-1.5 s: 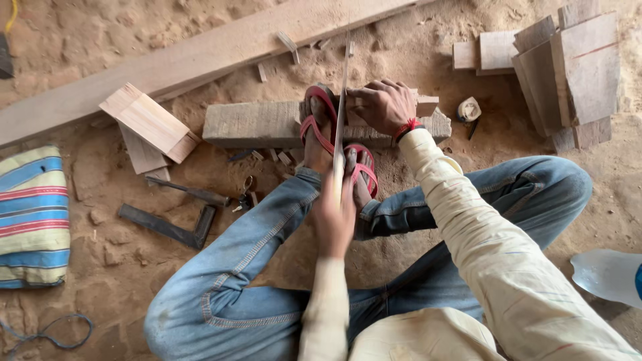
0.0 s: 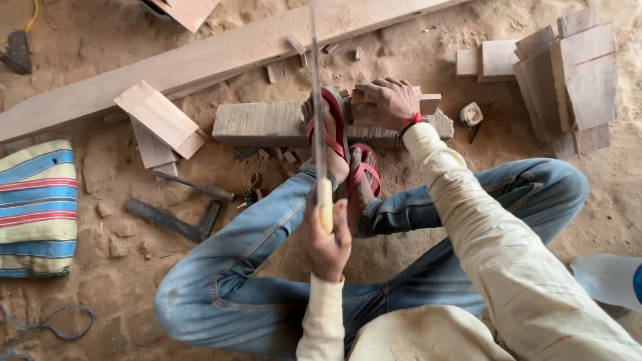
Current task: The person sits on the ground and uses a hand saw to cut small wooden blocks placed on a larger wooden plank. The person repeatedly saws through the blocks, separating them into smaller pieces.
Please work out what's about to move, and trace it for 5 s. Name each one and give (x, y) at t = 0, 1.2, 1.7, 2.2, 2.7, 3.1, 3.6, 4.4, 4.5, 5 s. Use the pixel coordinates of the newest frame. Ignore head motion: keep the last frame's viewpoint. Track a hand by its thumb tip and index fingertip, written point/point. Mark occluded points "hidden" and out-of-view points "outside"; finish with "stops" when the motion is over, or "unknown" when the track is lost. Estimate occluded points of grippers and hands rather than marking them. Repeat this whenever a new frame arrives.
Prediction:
hand saw with cream handle: (319, 135) (329, 160) (335, 155) (338, 140) (337, 150) (344, 86) (344, 145) (348, 82) (346, 115) (347, 91)
left hand: (345, 205)/(322, 191) (344, 234)/(330, 221) (346, 230)/(327, 209) (347, 199)/(334, 180) (346, 211)/(331, 195) (353, 138)/(341, 129) (353, 208)/(345, 199) (358, 135)/(346, 117) (358, 167)/(345, 144) (356, 145)/(346, 131)
right hand: (360, 108)/(356, 86) (354, 109)/(366, 81) (357, 116)/(367, 94) (361, 112)/(350, 97) (361, 112)/(350, 101) (362, 110)/(353, 99) (363, 113)/(359, 95) (362, 109)/(370, 94) (361, 116)/(370, 96) (353, 121)/(369, 95)

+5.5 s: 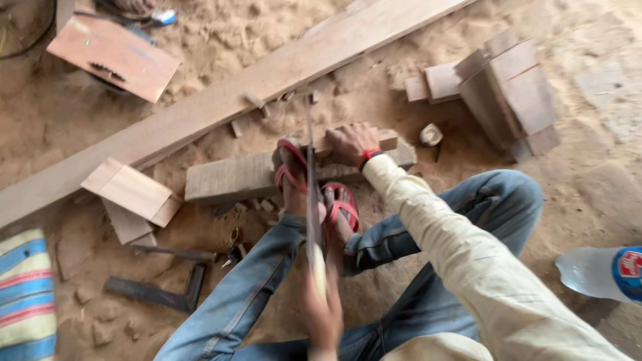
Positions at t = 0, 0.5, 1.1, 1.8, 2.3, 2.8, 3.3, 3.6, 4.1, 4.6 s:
hand saw with cream handle: (313, 206) (315, 242) (316, 234) (249, 208) (359, 213) (255, 243) (260, 237) (262, 231) (256, 232) (236, 205)
wooden block with notched tenons: (356, 143) (355, 142) (358, 141) (349, 143) (344, 132) (355, 113) (397, 91) (493, 62) (524, 88) (524, 88)
left hand: (332, 271)/(317, 258) (341, 322)/(330, 316) (341, 309)/(323, 293) (299, 293)/(286, 299) (352, 294)/(291, 269) (299, 299)/(289, 300) (289, 285)/(281, 277) (289, 288)/(279, 278) (301, 280)/(293, 273) (312, 235)/(284, 220)
right hand: (329, 141)/(327, 132) (331, 136)/(330, 135) (330, 134)/(333, 130) (384, 147)/(383, 129) (376, 129)/(376, 133) (403, 111)/(392, 111) (428, 117)/(421, 112) (504, 79)/(488, 81) (506, 82)/(505, 97) (502, 84)/(492, 87)

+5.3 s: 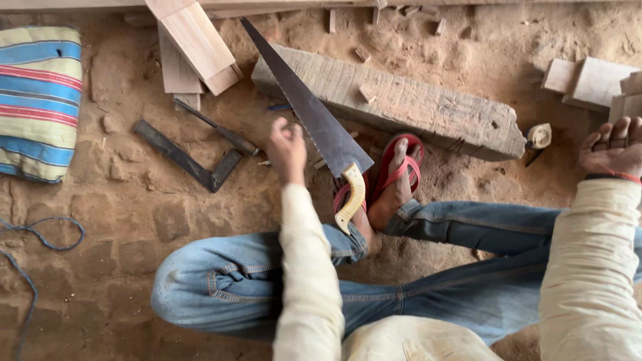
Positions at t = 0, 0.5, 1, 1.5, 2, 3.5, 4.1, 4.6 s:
hand saw with cream handle: (319, 125) (319, 125) (319, 125) (319, 125) (319, 125) (294, 130) (324, 109) (337, 114)
pale wooden block with wide tenons: (196, 40) (191, 37) (190, 39) (184, 82) (400, 149) (445, 108) (425, 125) (415, 133)
left hand: (297, 124)/(284, 117) (235, 87)/(208, 75) (205, 78)/(191, 74) (155, 49)/(159, 51) (374, 132)/(373, 118) (331, 172)/(299, 161) (346, 181)/(321, 167) (353, 185)/(330, 169)
right hand: outside outside (637, 121)/(623, 119) (566, 104)/(565, 100) (411, 178)/(435, 119) (490, 68)/(480, 62) (459, 90)/(449, 89) (447, 100)/(444, 91)

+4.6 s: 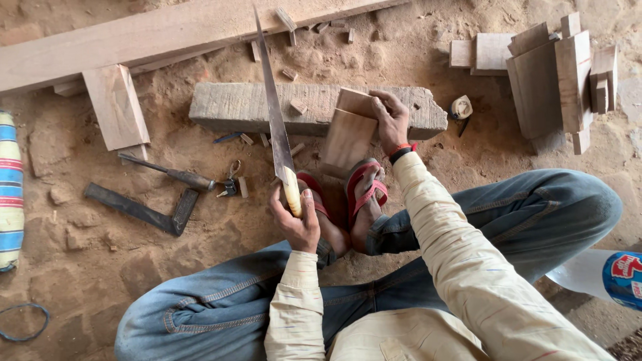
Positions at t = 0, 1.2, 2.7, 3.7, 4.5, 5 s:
hand saw with cream handle: (277, 130) (281, 130) (295, 135) (303, 137) (312, 130) (313, 120)
pale wooden block with wide tenons: (351, 130) (343, 133) (332, 125) stops
left hand: (308, 192)/(282, 182) (310, 197)/(286, 187) (312, 207)/(303, 203) (326, 210)/(309, 187) (335, 201)/(314, 171) (334, 171)/(313, 150)
right hand: (374, 96)/(369, 89) (384, 85)/(394, 74) (332, 95)/(333, 94) (329, 91)/(326, 87) (329, 97)/(326, 95) (332, 94)/(329, 93)

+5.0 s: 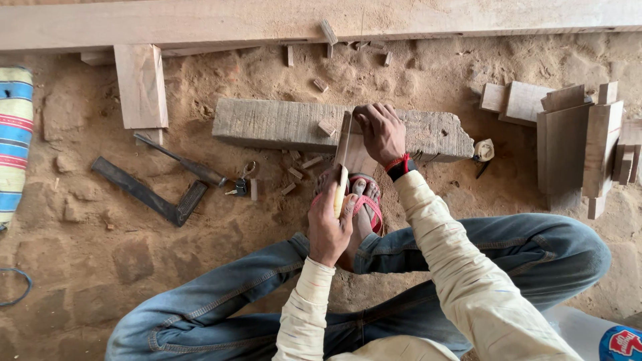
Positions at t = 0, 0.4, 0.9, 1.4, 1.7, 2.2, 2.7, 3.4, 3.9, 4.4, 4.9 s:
hand saw with cream handle: (344, 142) (345, 137) (348, 130) (344, 126) (336, 165) (345, 125) (340, 143) (349, 96) (336, 168) (329, 209) (333, 186)
left hand: (354, 196)/(338, 171) (355, 184)/(343, 165) (356, 171)/(344, 153) (350, 173)/(343, 162) (338, 250)/(329, 230) (351, 169)/(343, 151) (345, 194)/(338, 175) (349, 153)/(342, 145) (334, 233)/(329, 210) (331, 294)/(317, 272) (338, 260)/(327, 239)
right hand: (362, 115)/(359, 113) (362, 117)/(359, 113) (359, 118)/(357, 112) (356, 116)/(353, 112) (358, 115)/(355, 114) (352, 116)/(360, 116) stops

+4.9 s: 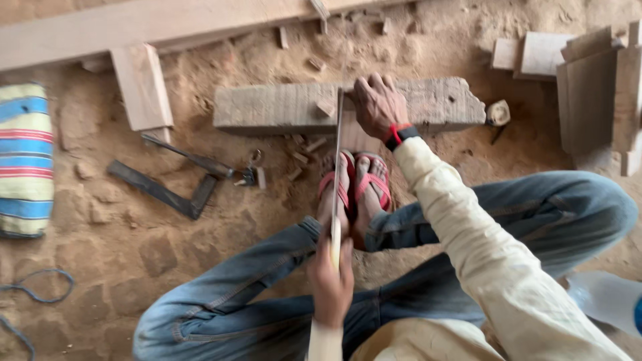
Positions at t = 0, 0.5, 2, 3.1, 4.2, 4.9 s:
hand saw with cream handle: (337, 165) (342, 93) (335, 180) (349, 89) (347, 110) (352, 87)
left hand: (348, 240)/(335, 220) (347, 161)/(340, 142) (342, 269)/(320, 245) (355, 142)/(344, 116) (355, 158)/(345, 128) (357, 132)/(346, 109)
right hand: (350, 95)/(360, 90) (350, 93)/(360, 90) (361, 115)/(369, 89) (347, 120)/(363, 82) (351, 117)/(360, 82) (355, 117)/(359, 81)

